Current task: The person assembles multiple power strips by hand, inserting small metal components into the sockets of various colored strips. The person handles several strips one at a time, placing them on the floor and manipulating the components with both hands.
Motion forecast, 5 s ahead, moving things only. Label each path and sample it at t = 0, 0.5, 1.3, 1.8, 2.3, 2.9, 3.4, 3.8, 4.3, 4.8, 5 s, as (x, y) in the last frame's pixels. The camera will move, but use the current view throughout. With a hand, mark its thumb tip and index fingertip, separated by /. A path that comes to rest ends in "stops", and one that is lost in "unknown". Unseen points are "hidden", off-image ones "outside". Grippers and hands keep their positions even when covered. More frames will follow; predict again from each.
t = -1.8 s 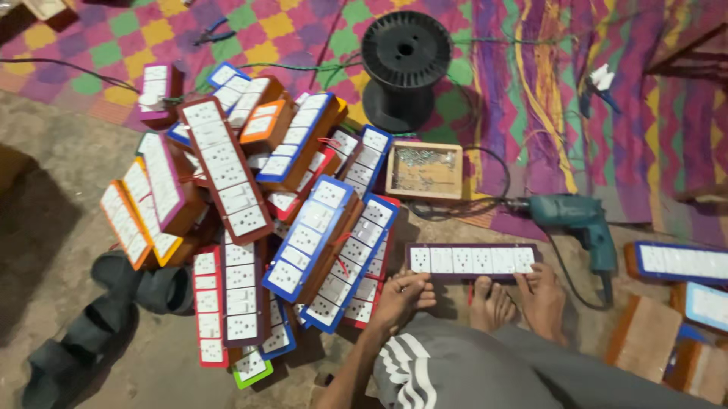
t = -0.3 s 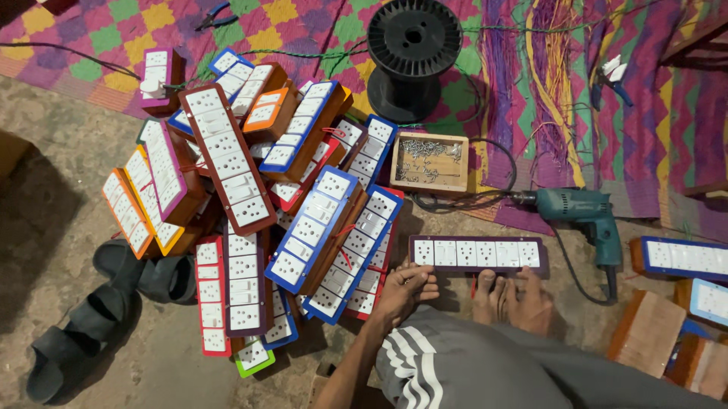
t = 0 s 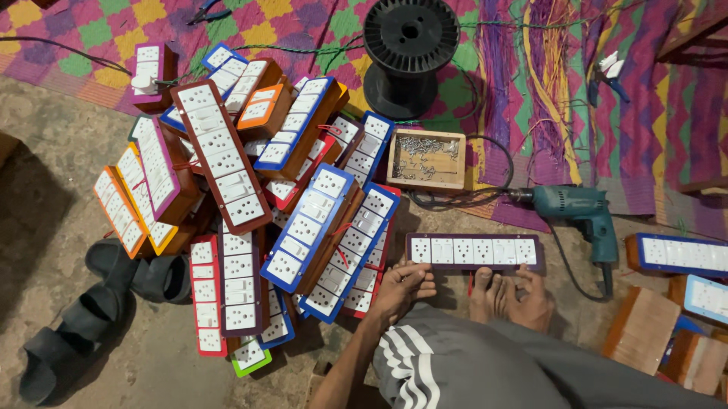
left hand: (421, 272)/(429, 268) (396, 264)/(408, 257) (416, 261)/(410, 247) (415, 257)/(408, 244) (416, 257)/(410, 244) (417, 253)/(413, 240) (414, 256)/(409, 241) (414, 256)/(407, 241) (416, 256)/(409, 241) (414, 254)/(412, 246) (399, 255)/(411, 254)
right hand: (510, 280)/(523, 272) (512, 279)/(521, 274) (525, 273)/(528, 268) (526, 270)/(523, 263) (526, 258)/(535, 253) (527, 258)/(534, 250) (527, 256)/(534, 248) (527, 254)/(536, 247) (528, 258)/(530, 243) (523, 258)/(531, 245) (494, 268)/(499, 250)

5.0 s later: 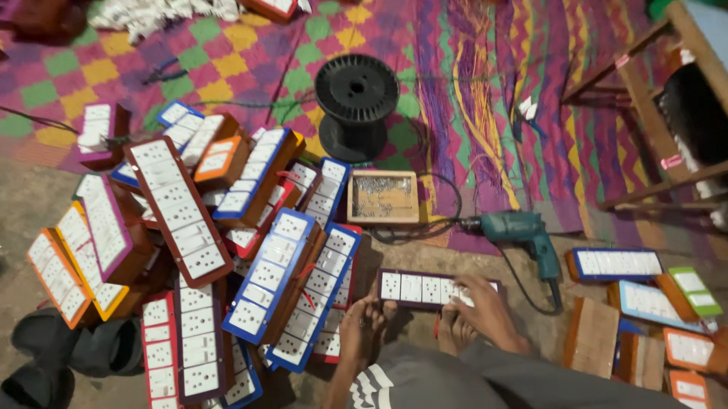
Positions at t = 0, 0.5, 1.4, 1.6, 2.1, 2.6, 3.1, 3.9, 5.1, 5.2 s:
left hand: (364, 297)/(375, 295) (384, 326)/(395, 321) (395, 315)/(409, 317) (395, 316)/(410, 318) (390, 327)/(402, 327) (394, 318)/(408, 319) stops
right hand: (454, 299)/(455, 281) (393, 333)/(390, 321) (398, 282)/(402, 281) (394, 285)/(405, 288) (389, 281)/(397, 280) (389, 272)/(398, 271) (391, 273)/(396, 271) (392, 277)/(380, 272) (388, 276)/(394, 267) (388, 276)/(394, 267)

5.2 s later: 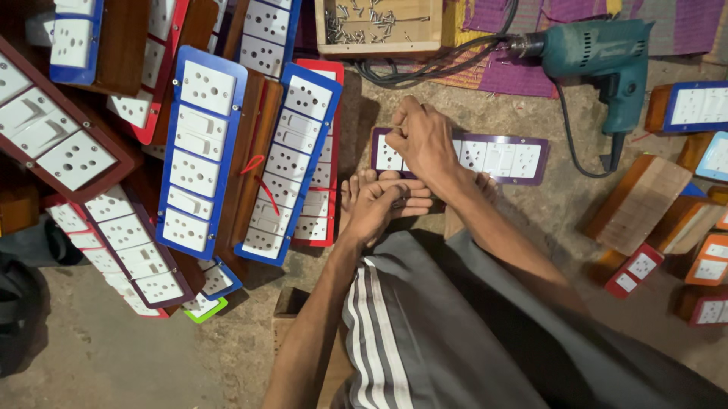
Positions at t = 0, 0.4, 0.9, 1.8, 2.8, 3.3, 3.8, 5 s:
long dark purple power strip: (461, 155) (461, 155) (461, 155) (452, 163) (368, 112) hidden hidden hidden
lime green three-module power strip: (639, 202) (639, 202) (639, 202) (639, 202) (639, 202) (639, 202) (598, 141) (470, 167)
dark blue power strip: (696, 107) (696, 107) (696, 107) (696, 107) (696, 107) (696, 107) (696, 107) outside
left hand: (401, 184)/(420, 184) (400, 183)/(419, 185) (401, 185)/(419, 185) (369, 178)/(369, 164) (330, 253)/(272, 191) unknown
right hand: (394, 133)/(403, 118) (398, 129)/(395, 113) (398, 136)/(385, 126) (478, 205)/(481, 209) (323, 304)/(323, 288) (498, 286)/(503, 269) (602, 203)/(676, 203) (702, 90)/(708, 45)

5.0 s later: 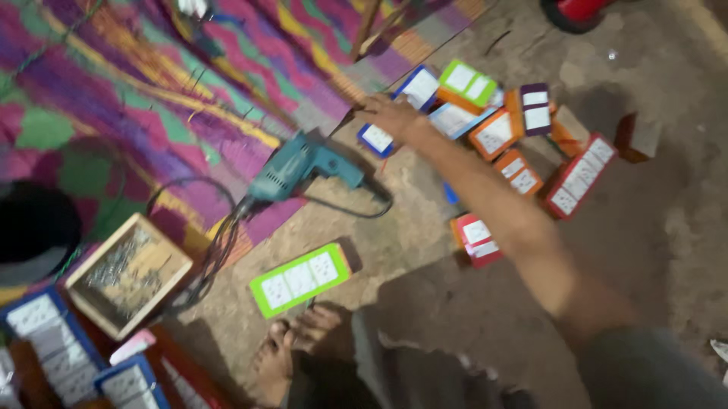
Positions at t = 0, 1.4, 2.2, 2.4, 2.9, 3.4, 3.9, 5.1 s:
lime green three-module power strip: (300, 279) (300, 279) (300, 279) (300, 279) (300, 279) (310, 295) (290, 305) (241, 330)
dark blue power strip: (398, 111) (365, 294) stops
left hand: (286, 351)/(283, 350) (251, 348)/(269, 312) (278, 338)/(291, 321) (263, 337)/(277, 328) (213, 330)/(221, 316) (295, 328)/(257, 292) (284, 340)/(241, 305) (253, 339)/(261, 331)
right hand: (380, 124)/(354, 109) (278, 365)/(268, 352) (282, 348)/(272, 344) (290, 323)/(282, 314) (346, 263)/(345, 253) (346, 261)/(345, 255) (314, 273)/(319, 265) (264, 380)/(238, 375)

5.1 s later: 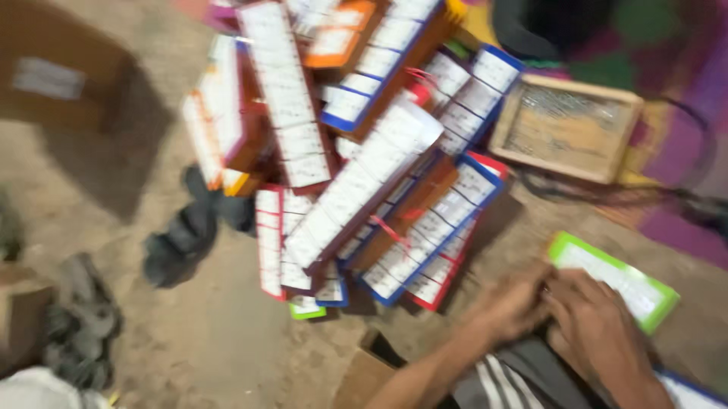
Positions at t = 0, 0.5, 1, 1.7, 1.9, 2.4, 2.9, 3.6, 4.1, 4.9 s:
handful of small metal screws: hidden (544, 291) (524, 298) (510, 286) (506, 268) (551, 233) (550, 237) (540, 236) (536, 301) (526, 306)
left hand: (551, 267)/(559, 271) (548, 276)/(564, 282) (555, 306)/(559, 300) (537, 286)/(539, 283) (531, 264)/(534, 262) (577, 238)/(580, 235) (574, 238)/(578, 233) (566, 233)/(569, 228) (566, 310)/(571, 310) (557, 313)/(568, 310)
right hand: (551, 313)/(544, 283) (551, 304)/(553, 285) (566, 307)/(577, 299) (569, 298)/(573, 292) (566, 295)/(568, 293) (571, 293)/(574, 295) (562, 307)/(574, 294) (565, 292)/(576, 286) (584, 323)/(587, 312) (631, 339)/(630, 335)

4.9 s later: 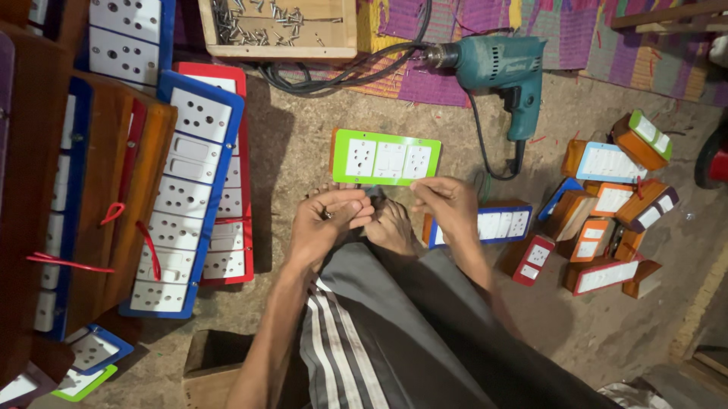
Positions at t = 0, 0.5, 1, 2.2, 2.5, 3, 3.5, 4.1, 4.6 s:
lime green three-module power strip: (387, 159) (387, 159) (387, 159) (387, 159) (387, 159) (389, 162) (261, 261) hidden hidden
dark blue power strip: (482, 226) (482, 226) (482, 226) (482, 226) (482, 226) (482, 226) (482, 226) (477, 209) (402, 164)
handful of small metal screws: (328, 212) (326, 210) (322, 183) hidden hidden hidden hidden hidden hidden
left hand: (356, 205)/(364, 195) (352, 199)/(358, 196) (344, 170)/(350, 160) (355, 112)/(353, 104) (363, 151)/(354, 128) (356, 162)/(361, 132) (286, 280)/(204, 217) (346, 204)/(340, 189) (291, 203)/(293, 185)
right hand: (416, 187)/(415, 183) (414, 183)/(414, 181) (412, 184)/(418, 175) (409, 190)/(416, 190) (413, 191)/(417, 190) (408, 196)/(410, 190) (440, 231)/(446, 210) (474, 232)/(496, 185) (411, 187)/(408, 140)

